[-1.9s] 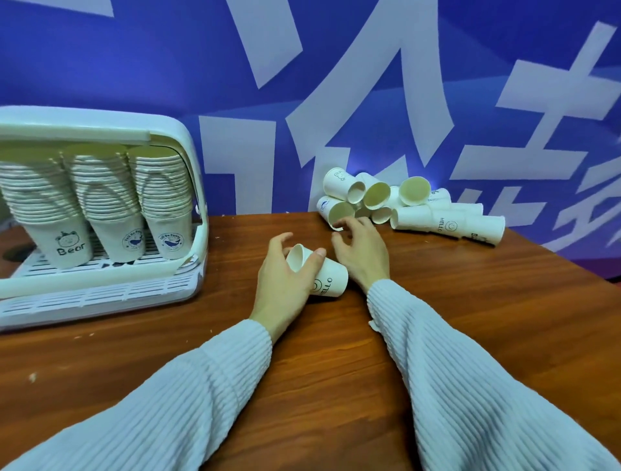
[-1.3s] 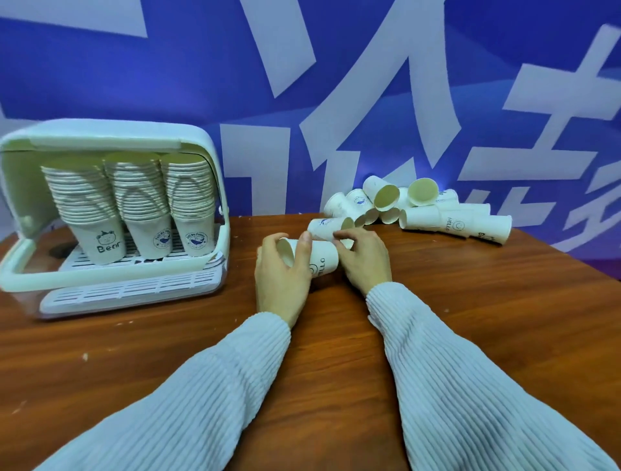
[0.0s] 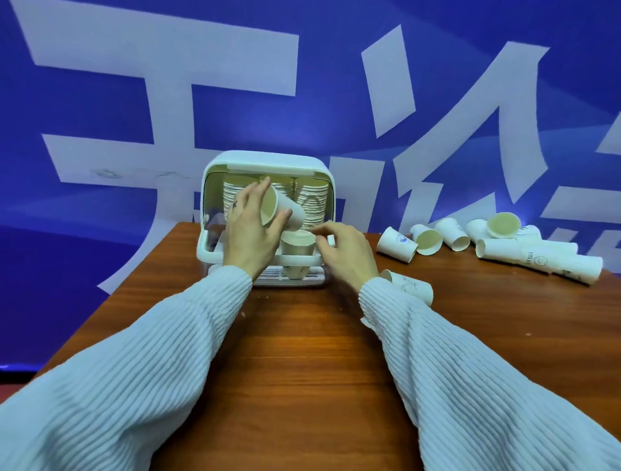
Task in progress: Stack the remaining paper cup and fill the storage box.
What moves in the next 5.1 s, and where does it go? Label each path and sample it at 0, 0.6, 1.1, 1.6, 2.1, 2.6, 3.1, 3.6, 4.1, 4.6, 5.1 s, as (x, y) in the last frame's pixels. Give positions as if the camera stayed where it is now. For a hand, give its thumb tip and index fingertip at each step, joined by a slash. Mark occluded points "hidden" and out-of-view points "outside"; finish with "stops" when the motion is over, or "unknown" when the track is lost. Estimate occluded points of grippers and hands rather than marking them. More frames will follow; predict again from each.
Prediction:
white HELLO paper cup: (282, 209) (293, 234) (300, 253) hidden hidden hidden hidden hidden hidden hidden hidden
white HELLO paper cup: (408, 288) (429, 332) (410, 304) (325, 239) (248, 215) (278, 197) (303, 240) (290, 238) stops
paper cup with blue logo: (397, 245) (397, 245) (397, 245) (393, 263) (299, 228) (294, 242) hidden hidden hidden hidden hidden
paper cup with blue logo: (425, 239) (425, 239) (425, 239) (425, 239) (425, 239) (425, 239) (425, 239) (425, 239) (433, 229) (429, 260) (427, 246)
left hand: (286, 209)/(266, 179) (335, 252)/(317, 226) (426, 332)/(412, 260) (344, 242)/(309, 208) (265, 209)/(225, 188) (289, 196)/(263, 167) (318, 237)/(302, 216) (423, 288)/(414, 265) (419, 290)/(415, 260) (406, 287)/(395, 249) (414, 291)/(407, 252)
right hand: (319, 236)/(311, 230) (391, 278)/(397, 282) (408, 263)/(386, 276) (372, 255)/(386, 227) (295, 229)/(302, 203) (279, 245)/(307, 210) (303, 260)/(324, 207) (420, 263)/(425, 249) (408, 242)/(408, 248) (433, 240)/(431, 238) (432, 235)/(448, 228)

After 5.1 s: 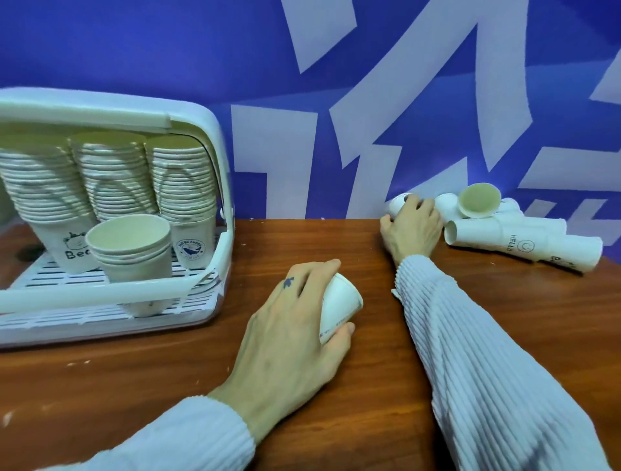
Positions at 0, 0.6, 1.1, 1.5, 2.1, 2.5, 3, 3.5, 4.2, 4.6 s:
paper cup with blue logo: (335, 306) (299, 344) hidden outside outside (92, 243) (81, 247) (67, 251) hidden hidden
white Bear paper cup: (402, 206) (368, 240) (286, 227) (99, 190) (101, 252) hidden hidden hidden hidden hidden
left hand: (355, 325)/(341, 258) (338, 311)/(307, 250) (151, 256)/(60, 198) outside (92, 171)/(30, 116) (136, 247)/(110, 201) (115, 219)/(83, 162) (435, 304)/(423, 250) (499, 262)/(490, 238) (478, 247)/(471, 217)
right hand: (390, 218)/(410, 208) (358, 259)/(381, 230) (259, 258)/(325, 174) (96, 218)/(126, 150) (71, 263)/(162, 178) (122, 269)/(166, 179) (140, 263)/(175, 195) (434, 294)/(439, 246) (546, 257)/(554, 234) (578, 246)/(598, 232)

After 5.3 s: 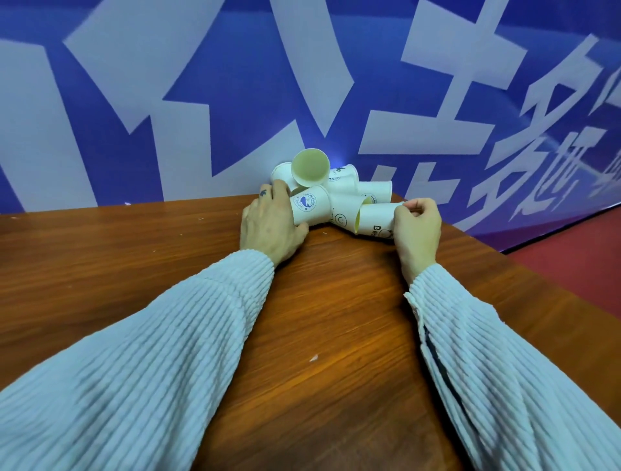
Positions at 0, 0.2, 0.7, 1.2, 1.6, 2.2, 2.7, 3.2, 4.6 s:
paper cup with blue logo: (309, 207) (303, 218) (218, 241) outside hidden hidden outside outside outside
white Bear paper cup: (379, 220) (358, 221) (342, 249) (136, 227) outside outside hidden hidden hidden
white HELLO paper cup: (344, 213) (344, 213) (344, 213) (344, 213) (344, 213) (344, 213) (344, 213) (344, 213) (57, 220)
paper cup with blue logo: (310, 168) (310, 168) (310, 168) (310, 168) (310, 168) (310, 168) (310, 168) (310, 168) (215, 220)
left hand: (302, 222)/(284, 196) (295, 241)/(284, 205) (221, 281)/(187, 225) outside unknown
right hand: (401, 213)/(402, 205) (380, 221)/(380, 210) (368, 260)/(377, 243) (130, 248)/(127, 213) unknown

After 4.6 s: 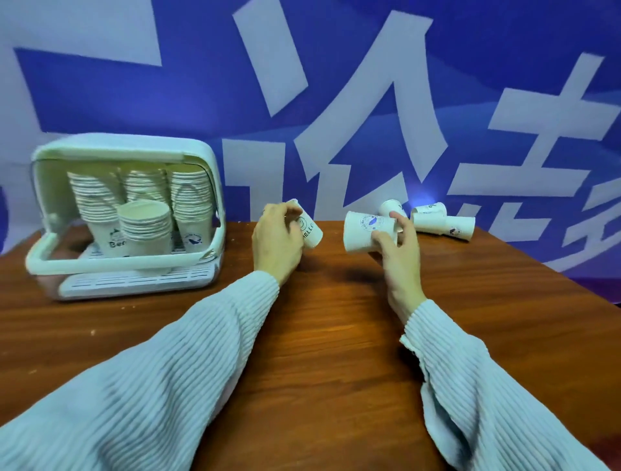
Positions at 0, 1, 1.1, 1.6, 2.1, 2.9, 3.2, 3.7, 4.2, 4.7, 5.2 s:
white HELLO paper cup: (305, 226) (159, 217) (161, 215) hidden hidden hidden hidden hidden hidden hidden hidden
paper cup with blue logo: (370, 232) (210, 204) (195, 203) (133, 189) (146, 214) stops
paper cup with percent sign: (392, 210) (392, 210) (392, 210) (392, 210) (392, 210) (392, 210) (392, 210) (392, 210) (390, 213) (394, 218) (361, 222)
paper cup with blue logo: (460, 227) (460, 227) (460, 227) (460, 227) (460, 227) (460, 227) (460, 227) (457, 224) (455, 225) (446, 233) (442, 226)
left hand: (292, 222)/(297, 209) (144, 215)/(155, 203) (152, 222)/(161, 208) (115, 214)/(107, 184) (134, 210)/(128, 197) (363, 252)/(363, 242) (408, 251)/(403, 240) (406, 228)/(401, 210) (414, 231)/(409, 208) (398, 230)/(384, 207) (363, 244)/(349, 218)
right hand: (374, 235)/(388, 213) (193, 222)/(231, 179) (180, 225)/(216, 180) (125, 210)/(140, 168) (139, 234)/(154, 184) (372, 252)/(381, 221) (445, 250)/(451, 235) (456, 229)/(466, 217) (452, 228)/(449, 225) (448, 232)/(443, 229) (450, 230)/(452, 225)

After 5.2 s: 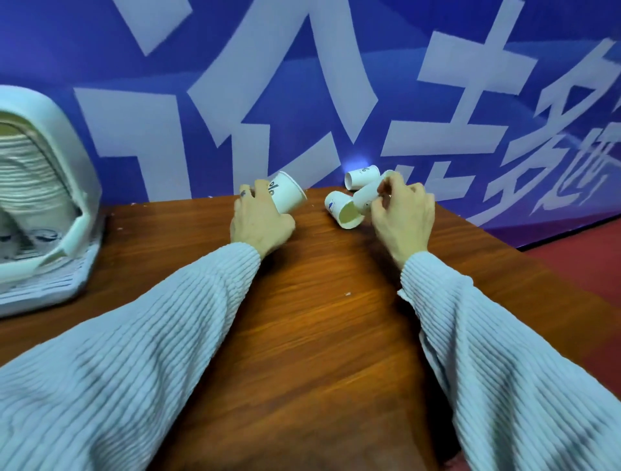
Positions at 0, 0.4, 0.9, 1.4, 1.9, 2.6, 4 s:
paper cup with percent sign: (284, 193) (244, 203) (91, 192) outside outside outside hidden
paper cup with blue logo: (372, 193) (341, 203) (186, 189) outside outside hidden hidden
paper cup with blue logo: (343, 210) (343, 210) (343, 210) (343, 210) (343, 210) (343, 210) (360, 192)
left hand: (285, 221)/(268, 191) (259, 220)/(218, 194) (90, 208)/(28, 182) outside outside outside (362, 231)/(345, 182)
right hand: (381, 197)/(382, 191) (361, 198)/(361, 188) (207, 187)/(205, 177) outside outside outside (379, 191)/(372, 190)

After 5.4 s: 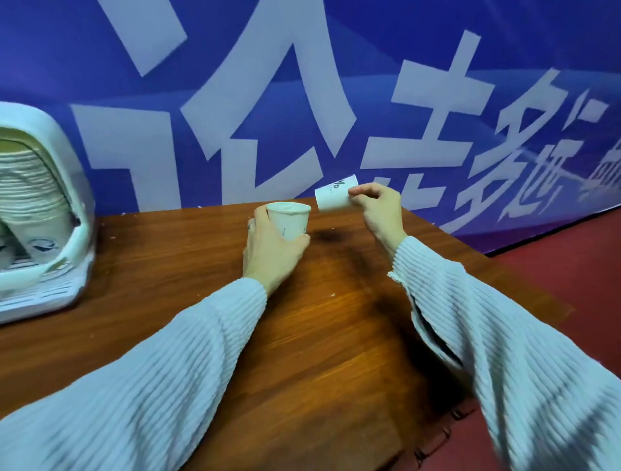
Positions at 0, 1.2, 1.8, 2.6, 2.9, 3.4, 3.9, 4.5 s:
paper cup with blue logo: (288, 221) outside outside outside outside outside outside outside
paper cup with percent sign: (337, 193) outside outside outside outside hidden hidden hidden
left hand: (309, 233)/(274, 206) outside outside outside outside outside outside outside
right hand: (355, 196)/(349, 191) outside outside outside outside (5, 273)/outside (65, 275)/(69, 248) outside

